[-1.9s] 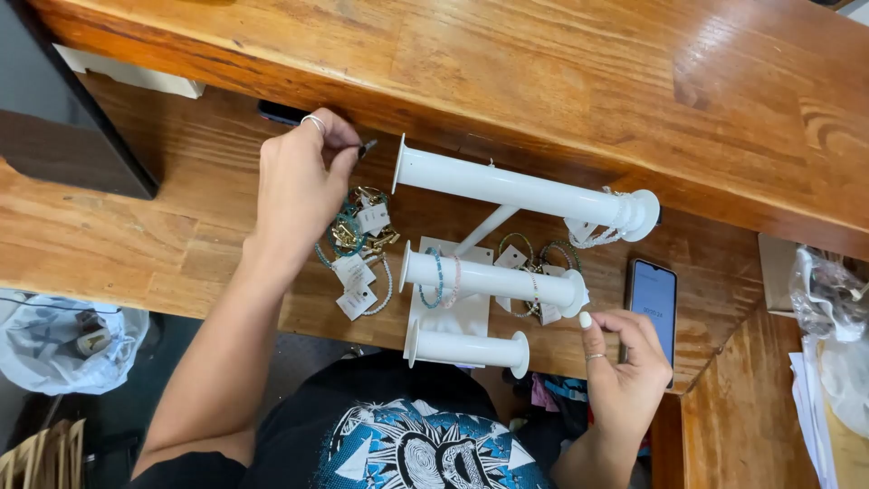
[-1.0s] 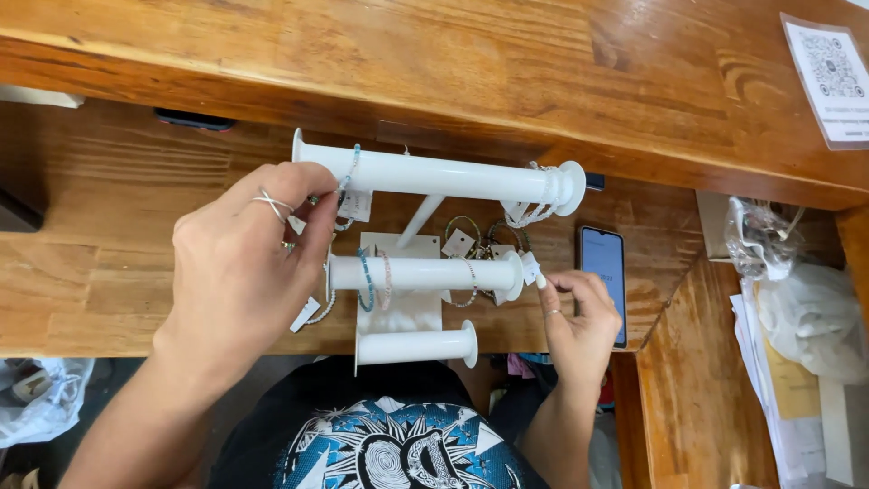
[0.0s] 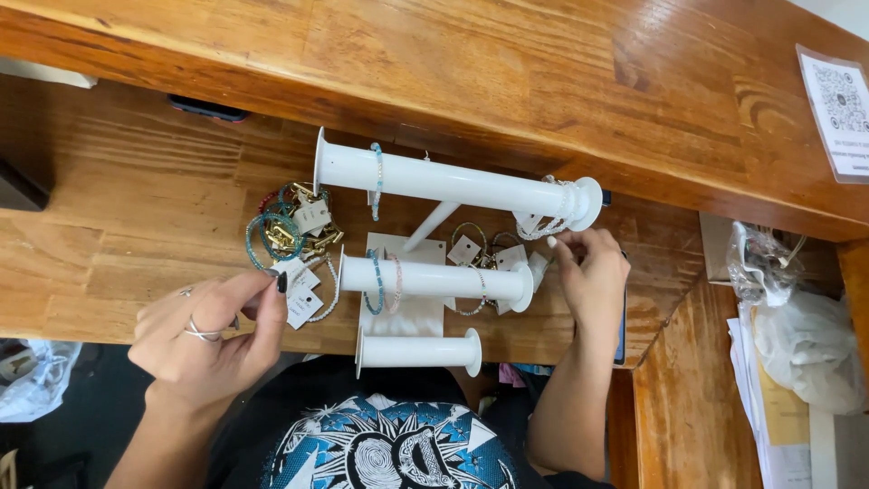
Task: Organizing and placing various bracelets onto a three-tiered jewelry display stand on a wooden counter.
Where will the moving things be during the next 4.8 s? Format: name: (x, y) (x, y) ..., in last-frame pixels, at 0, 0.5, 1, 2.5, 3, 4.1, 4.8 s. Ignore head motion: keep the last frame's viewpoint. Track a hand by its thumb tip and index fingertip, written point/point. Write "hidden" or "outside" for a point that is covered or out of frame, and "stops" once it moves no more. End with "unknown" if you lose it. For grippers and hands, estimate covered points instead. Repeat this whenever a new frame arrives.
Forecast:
green beaded bracelet: hidden (522, 274) (499, 290) (493, 287) stops
bright blue beaded bracelet: (280, 236) (273, 238) (282, 237) (346, 184) stops
left hand: (261, 271)/(264, 284) (272, 237)/(268, 217) (296, 252)/(283, 241) (314, 156)/(336, 139) (337, 241)/(340, 230) (291, 282)/(290, 257) (297, 291)/(297, 267)
right hand: (555, 242)/(557, 247) (533, 287)/(537, 291) (497, 329)/(497, 326) (527, 341)/(529, 342) (525, 265)/(528, 259) (505, 274)/(485, 264) (575, 309)/(572, 310)

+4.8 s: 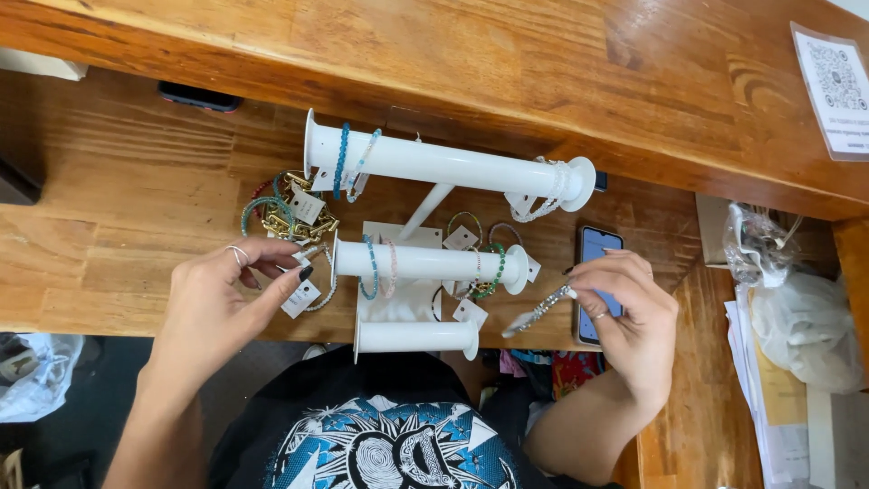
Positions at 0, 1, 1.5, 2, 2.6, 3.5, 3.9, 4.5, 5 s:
silver beaded bracelet: (542, 308) (505, 270) stops
gray-blue beaded bracelet: hidden hidden (259, 214) (241, 231) (275, 221) (350, 253) (359, 266) (348, 263) (348, 263)
thin black bracelet: (439, 302) (439, 302) (439, 302) (439, 302) (439, 302) (439, 302) (446, 310) (466, 332) (438, 338)
left hand: (293, 275)/(294, 252) (258, 220)/(254, 206) (248, 206)/(254, 202) (224, 194)/(226, 202) (254, 186)/(267, 203) (343, 252)/(355, 247) (346, 261)/(366, 248) (301, 289)/(324, 256) (306, 306)/(298, 284)
right hand: (572, 287)/(569, 288) (515, 256)/(512, 246) (525, 290)/(526, 281) (551, 289)/(552, 288) (540, 278)/(538, 277) (482, 294)/(484, 288) (511, 290)/(509, 287) (496, 318)/(496, 317) (455, 300)/(459, 300)

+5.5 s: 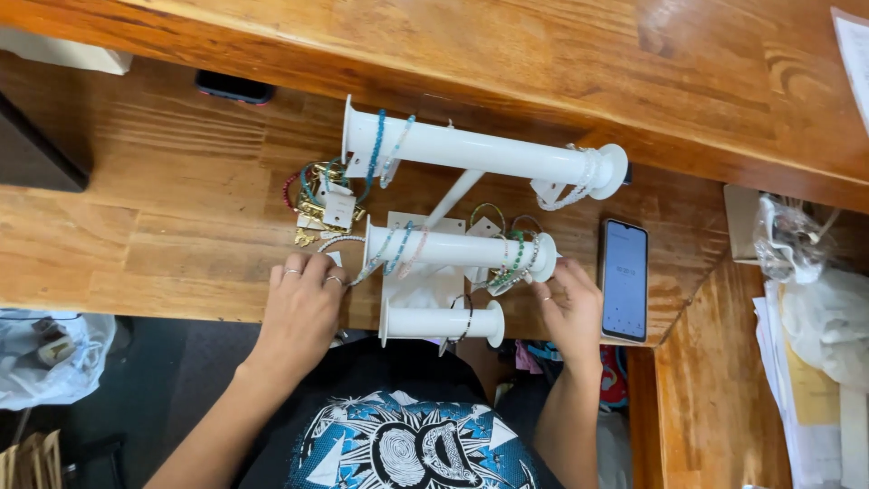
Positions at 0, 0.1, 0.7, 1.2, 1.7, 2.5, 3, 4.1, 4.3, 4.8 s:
white beaded bracelet: (344, 259) (342, 257) (340, 307) (386, 317) (395, 311) (397, 320) stops
chunky gold charm bracelet: hidden hidden hidden (506, 289) (508, 309) (476, 324) stops
turquoise beaded bracelet: hidden hidden hidden hidden hidden (313, 182) (330, 177) (384, 244) (376, 241) (371, 234)
lilac beaded bracelet: (525, 228) (525, 228) (525, 228) (525, 228) (525, 228) (525, 228) (525, 228) (539, 243) (556, 253) (539, 270)
left hand: (341, 289)/(339, 284) (336, 285)/(339, 285) (331, 323)/(331, 295) (365, 331)/(391, 298) (358, 346)/(404, 306) (368, 299)/(366, 285) (337, 164)/(326, 143) (368, 262)/(362, 256) (363, 260)/(357, 255) (374, 258)/(361, 251)
right hand: (533, 275)/(533, 279) (542, 275)/(543, 274) (522, 267)/(519, 250) (518, 280)/(521, 251) (520, 322)/(525, 305) (496, 351)/(495, 340) (558, 316)/(559, 319) (547, 265)/(548, 254) (580, 262)/(574, 260) (549, 269)/(552, 272)

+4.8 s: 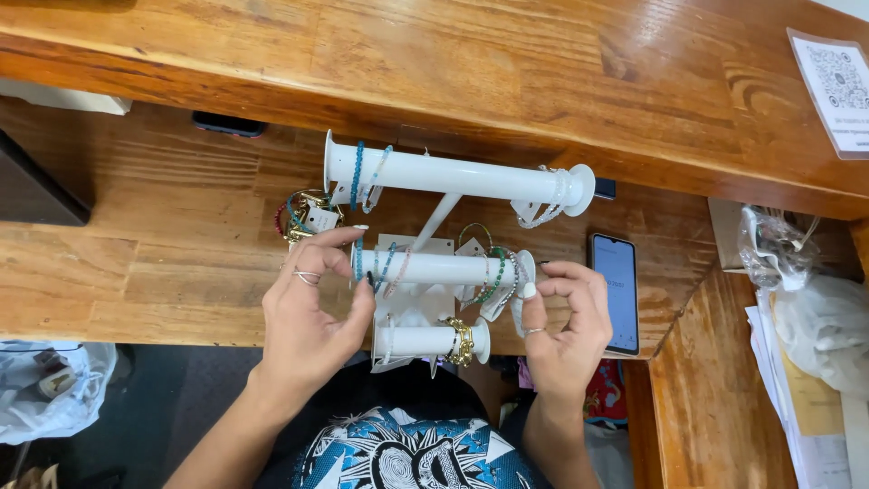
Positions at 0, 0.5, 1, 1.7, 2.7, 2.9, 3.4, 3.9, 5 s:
bright blue beaded bracelet: (356, 175) (356, 175) (356, 175) (356, 175) (356, 175) (356, 175) (356, 175) (352, 168) (391, 180)
lilac beaded bracelet: (521, 289) (493, 270) (497, 276) stops
dark teal beaded bracelet: (301, 211) (301, 211) (301, 211) (298, 209) (310, 156) (354, 151) (361, 166) (342, 174) (385, 179)
yellow-green beaded bracelet: (474, 239) (474, 239) (474, 239) (509, 245) (575, 247) (595, 207) (581, 188) stops
left hand: (361, 283)/(348, 277) (379, 285)/(357, 269) (293, 268)/(288, 253) (293, 200)/(281, 194) (308, 160)/(304, 158) (340, 162)/(341, 161) (351, 197)/(350, 190) (345, 170)/(354, 150) (373, 174)/(378, 152)
right hand: (531, 288)/(534, 291) (490, 297)/(493, 297) (517, 244)/(530, 238) (523, 260)/(534, 245) (608, 234)/(625, 230) (617, 196)/(635, 188) (583, 200)/(593, 184) (564, 206)/(563, 176) (587, 199)/(582, 178)

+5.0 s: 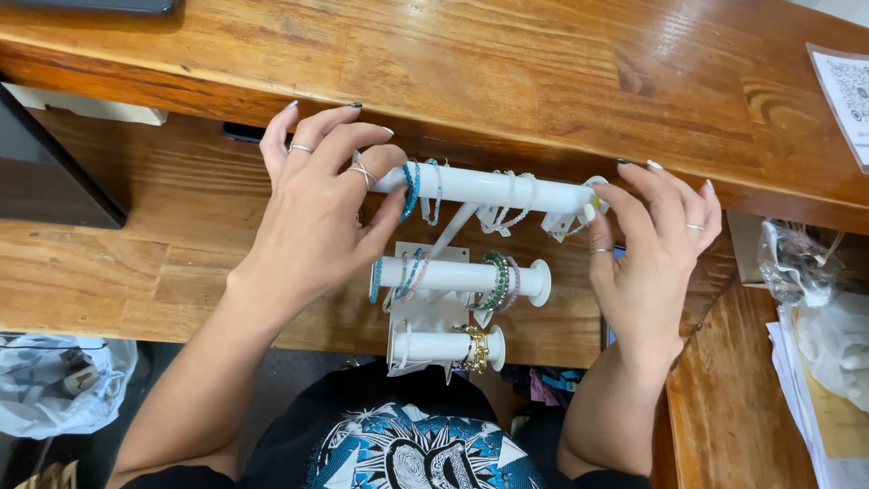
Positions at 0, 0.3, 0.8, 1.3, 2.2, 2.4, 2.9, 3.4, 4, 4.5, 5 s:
large gold link bracelet: (335, 235) (335, 235) (335, 235) (337, 242) (332, 172) (348, 173) (380, 184) (391, 187) stops
left hand: (394, 186)/(400, 165) (402, 205)/(389, 192) (301, 214)/(304, 196) (310, 226)/(315, 231) (337, 174)/(347, 172) (353, 184)/(358, 180) (371, 163)/(375, 147) (371, 172)/(398, 137) (298, 239)/(310, 220) (314, 268)/(298, 247) (306, 267)/(304, 268)
right hand: (601, 212)/(595, 192) (580, 221)/(568, 193) (604, 283)/(605, 265) (590, 308)/(587, 292) (550, 318)/(551, 302) (557, 318)/(554, 304) (551, 324)/(557, 312) (517, 295)/(523, 282) (523, 292)/(522, 261) (471, 354)/(464, 343) (491, 345)/(485, 333)

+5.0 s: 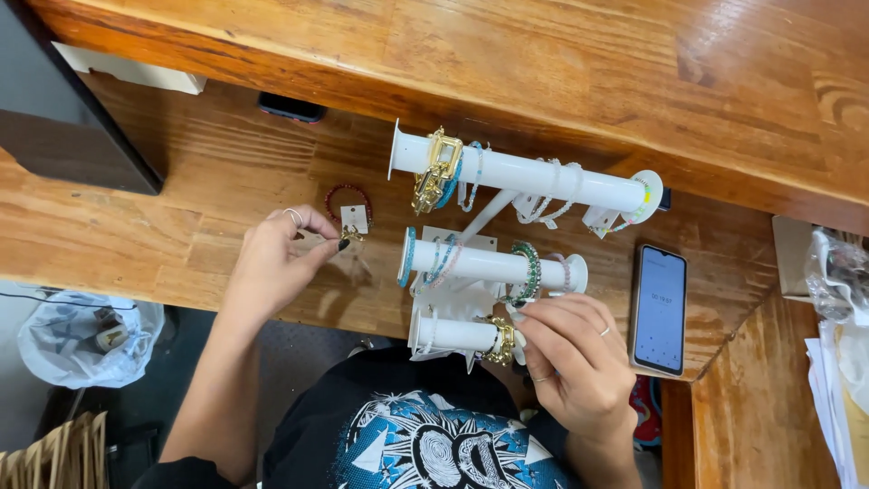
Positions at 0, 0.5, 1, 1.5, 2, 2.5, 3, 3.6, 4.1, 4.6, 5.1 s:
gray-blue beaded bracelet: (434, 258) (434, 258) (434, 258) (471, 262) (502, 265) (483, 265) (480, 264) (480, 264) (480, 264) (480, 264) hidden
turquoise beaded bracelet: (406, 257) (406, 257) (406, 257) (405, 257) (494, 267) (479, 266) (467, 264) stops
thin gold chain bracelet: (352, 247) (379, 242) (400, 255) (400, 248) (409, 235) (456, 268) stops
red beaded bracelet: (349, 205) (349, 205) (349, 205) (349, 205) (349, 205) (349, 205) (349, 205) (343, 221) (327, 140) (411, 143) (418, 160)
bunch of clear white bracelets: (550, 193) (550, 193) (527, 190) (565, 194) (565, 194) (565, 194) (565, 194) (565, 194) (565, 194) (565, 194) hidden
thin blue crystal bracelet: (445, 258) (445, 258) (445, 258) (480, 263) (510, 267) hidden hidden hidden (509, 269) (509, 269) hidden
left hand: (335, 243)/(333, 243) (379, 237)/(370, 234) (379, 268)/(416, 240) (362, 265)/(407, 227) (414, 272)/(432, 234) (436, 280)/(456, 245) (318, 204)/(319, 188) (316, 217)/(321, 200) (339, 150)/(364, 123) (387, 159)/(408, 129) (419, 164)/(440, 125)
right hand: (524, 335)/(518, 322) (563, 311)/(558, 302) (538, 197)/(538, 168) (433, 269)/(418, 267) (526, 270)/(518, 274) (500, 287)/(493, 266) (517, 285)/(503, 260) (526, 286)/(515, 272) (632, 270)/(651, 239) (624, 217)/(638, 183) (485, 206)/(490, 161)

